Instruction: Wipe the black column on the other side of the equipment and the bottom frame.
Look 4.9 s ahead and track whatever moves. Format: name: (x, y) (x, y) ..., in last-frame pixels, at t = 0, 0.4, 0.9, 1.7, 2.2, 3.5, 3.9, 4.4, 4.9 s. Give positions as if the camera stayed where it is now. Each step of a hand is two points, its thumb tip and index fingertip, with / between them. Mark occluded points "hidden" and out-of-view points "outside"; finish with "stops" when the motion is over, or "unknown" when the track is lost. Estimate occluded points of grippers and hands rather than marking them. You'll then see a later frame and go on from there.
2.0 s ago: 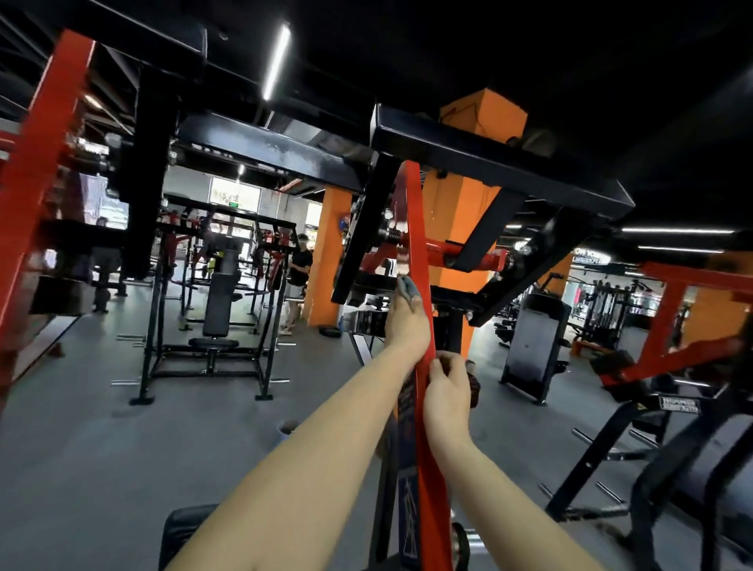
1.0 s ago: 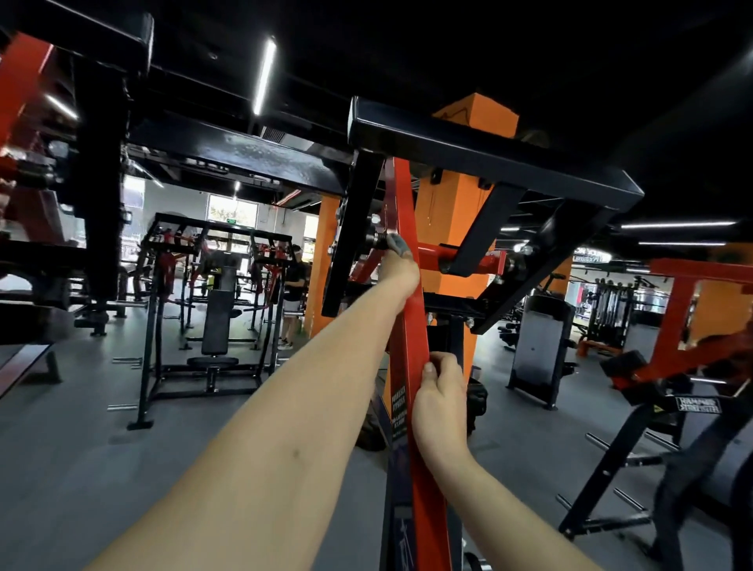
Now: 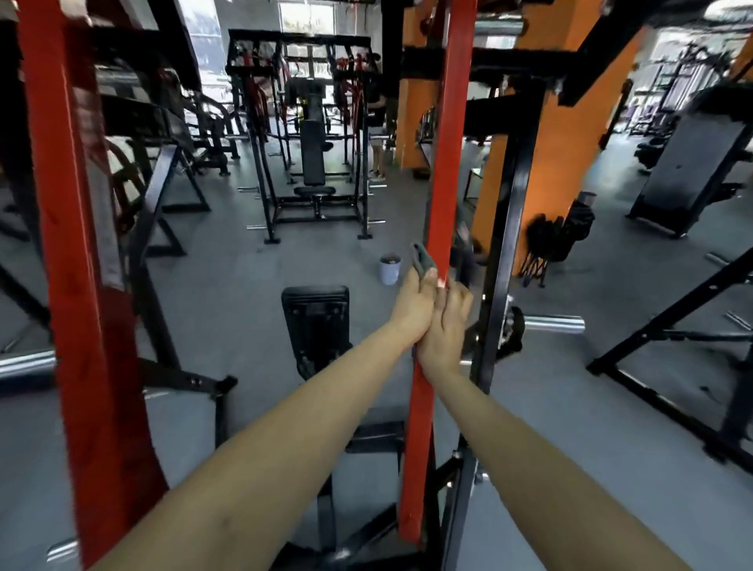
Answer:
gray cleaning cloth: (422, 260) (408, 414) outside outside outside outside outside (137, 413) (144, 498)
left hand: (433, 272)/(433, 268) (417, 429)/(427, 421) outside outside outside/(80, 522) outside/(91, 519) (59, 570)/(91, 503) (49, 502)/(83, 479) (38, 438)/(76, 411)
right hand: (446, 290)/(443, 277) (435, 411)/(442, 381) (449, 517)/(459, 468) outside outside outside outside (116, 449)/(132, 394) (115, 562)/(142, 480)

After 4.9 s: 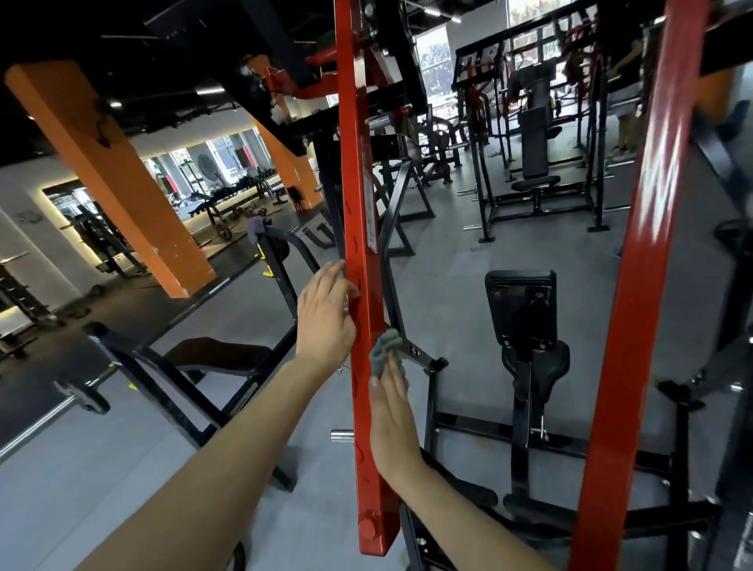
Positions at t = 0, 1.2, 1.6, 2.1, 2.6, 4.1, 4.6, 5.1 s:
gray cleaning cloth: (386, 351) (380, 255) (376, 206) (377, 247) (370, 161) (361, 35) (367, 96) (363, 98)
left hand: (344, 309)/(358, 298) (341, 231)/(353, 208) (335, 241)/(353, 214) (336, 185)/(353, 161) (334, 165)/(349, 153) (358, 100)/(347, 64) (348, 86)/(347, 76) (339, 92)/(344, 77)
right hand: (373, 375)/(385, 344) (373, 273)/(378, 254) (370, 218)/(374, 208) (380, 269)/(379, 248) (366, 169)/(370, 161) (354, 38)/(342, 43) (366, 113)/(358, 92) (368, 123)/(357, 98)

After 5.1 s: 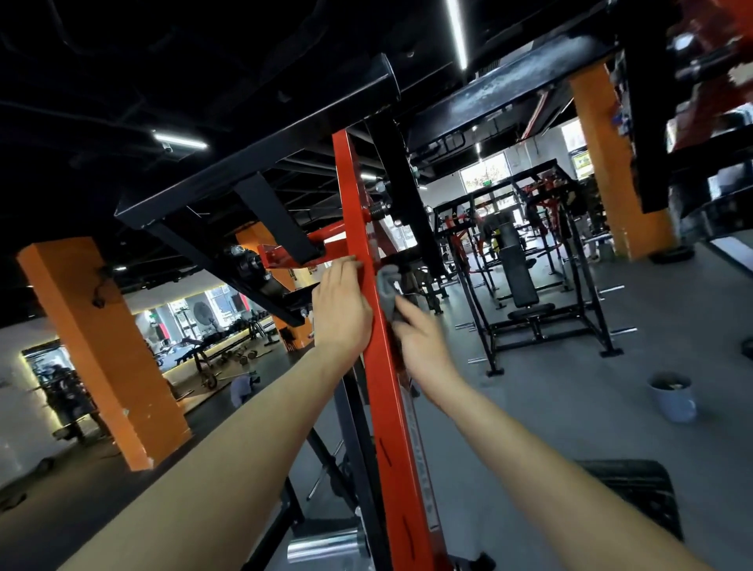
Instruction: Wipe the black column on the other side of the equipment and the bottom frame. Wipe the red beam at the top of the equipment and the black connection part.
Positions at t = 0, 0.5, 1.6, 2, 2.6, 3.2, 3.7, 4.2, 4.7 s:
gray cleaning cloth: (389, 290) (364, 292) (337, 237) (358, 351) (363, 381) (367, 368) outside (401, 570) outside
left hand: (355, 283)/(361, 265) (325, 301)/(333, 286) (326, 316)/(326, 301) (330, 374)/(339, 353) (342, 419)/(348, 412) (349, 520)/(352, 486) outside outside outside
right hand: (398, 319)/(381, 290) (368, 321)/(364, 283) (339, 256)/(333, 228) (361, 395)/(345, 361) (358, 428)/(344, 398) (361, 413)/(348, 382) outside outside/(371, 561) outside

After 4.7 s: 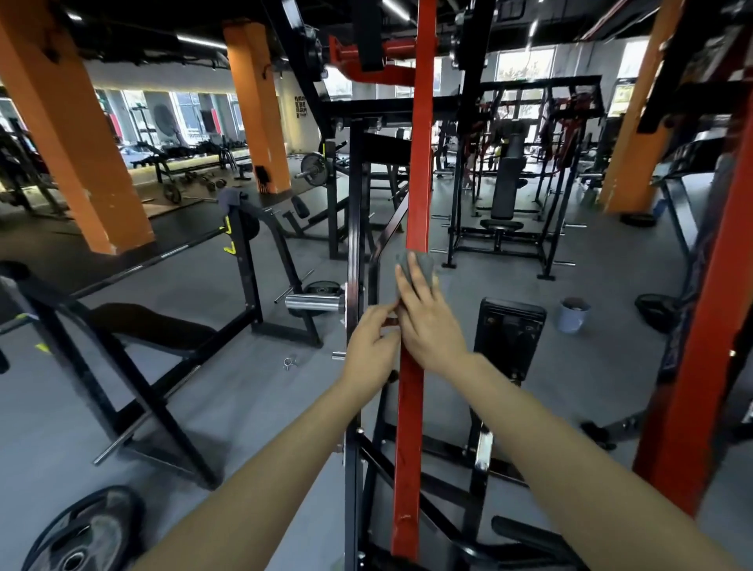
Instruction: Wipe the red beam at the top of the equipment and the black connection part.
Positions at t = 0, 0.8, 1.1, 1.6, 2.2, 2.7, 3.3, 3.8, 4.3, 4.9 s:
gray cleaning cloth: (415, 270) (410, 353) (415, 307) (398, 463) (390, 504) (374, 441) (398, 302) (396, 203) (404, 127) (400, 106)
left hand: (393, 333)/(403, 304) (377, 379)/(390, 359) (367, 392)/(378, 373) (384, 431)/(397, 414) (360, 475)/(373, 465) (343, 466)/(355, 461) (377, 338)/(385, 321) (400, 235)/(405, 216) (402, 133)/(406, 131) (401, 120)/(400, 100)
right hand: (400, 302)/(403, 263) (403, 387)/(401, 342) (399, 345)/(404, 303) (397, 501)/(388, 450) (381, 551)/(389, 497) (367, 491)/(381, 442) (391, 350)/(389, 296) (393, 249)/(407, 192) (395, 160)/(412, 131) (416, 141)/(418, 119)

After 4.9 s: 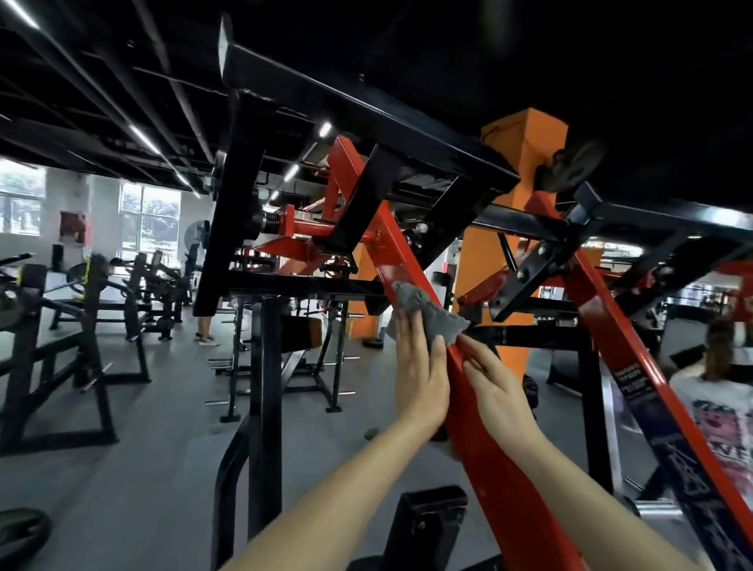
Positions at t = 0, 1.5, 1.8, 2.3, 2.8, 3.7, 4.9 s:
gray cleaning cloth: (424, 314) (463, 398) (433, 343) (486, 483) (480, 466) (510, 508) outside
left hand: (438, 334)/(414, 304) (478, 426)/(451, 384) (448, 364)/(419, 332) (513, 528)/(482, 463) (426, 471)/(453, 449) (454, 502)/(471, 473) outside
right hand: (467, 364)/(459, 335) (523, 400)/(502, 396) (518, 393)/(491, 394) (517, 396)/(503, 388) (477, 533)/(459, 461) outside/(499, 517) outside

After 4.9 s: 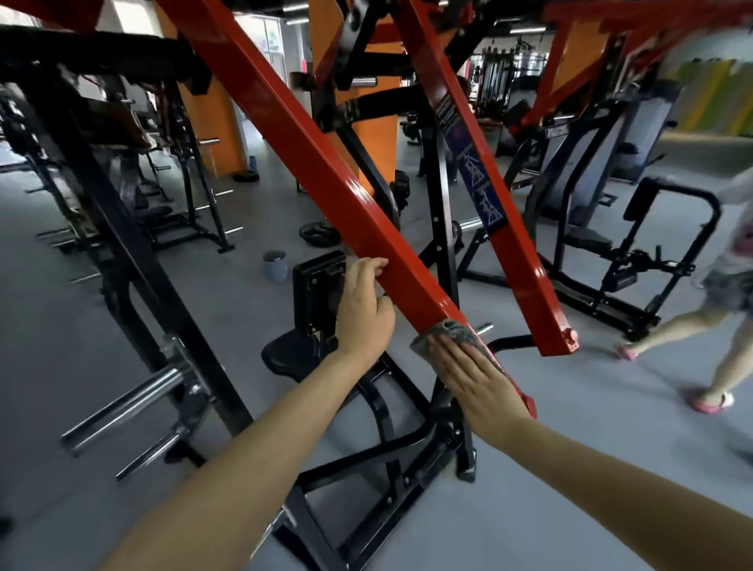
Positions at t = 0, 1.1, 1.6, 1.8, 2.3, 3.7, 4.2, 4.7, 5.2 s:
gray cleaning cloth: (449, 341) (459, 351) (487, 400) (454, 341) (481, 384) (80, 38) (9, 33) (63, 21) outside
left hand: (377, 299)/(387, 263) (426, 354)/(435, 319) (448, 371)/(452, 338) (438, 347)/(441, 319) (405, 320)/(402, 280) outside outside outside outside
right hand: (458, 390)/(440, 347) (445, 397)/(428, 359) (509, 447)/(480, 403) (449, 397)/(430, 354) (518, 445)/(478, 399) (121, 62)/(89, 20) outside (71, 49)/(56, 12) (21, 74)/outside

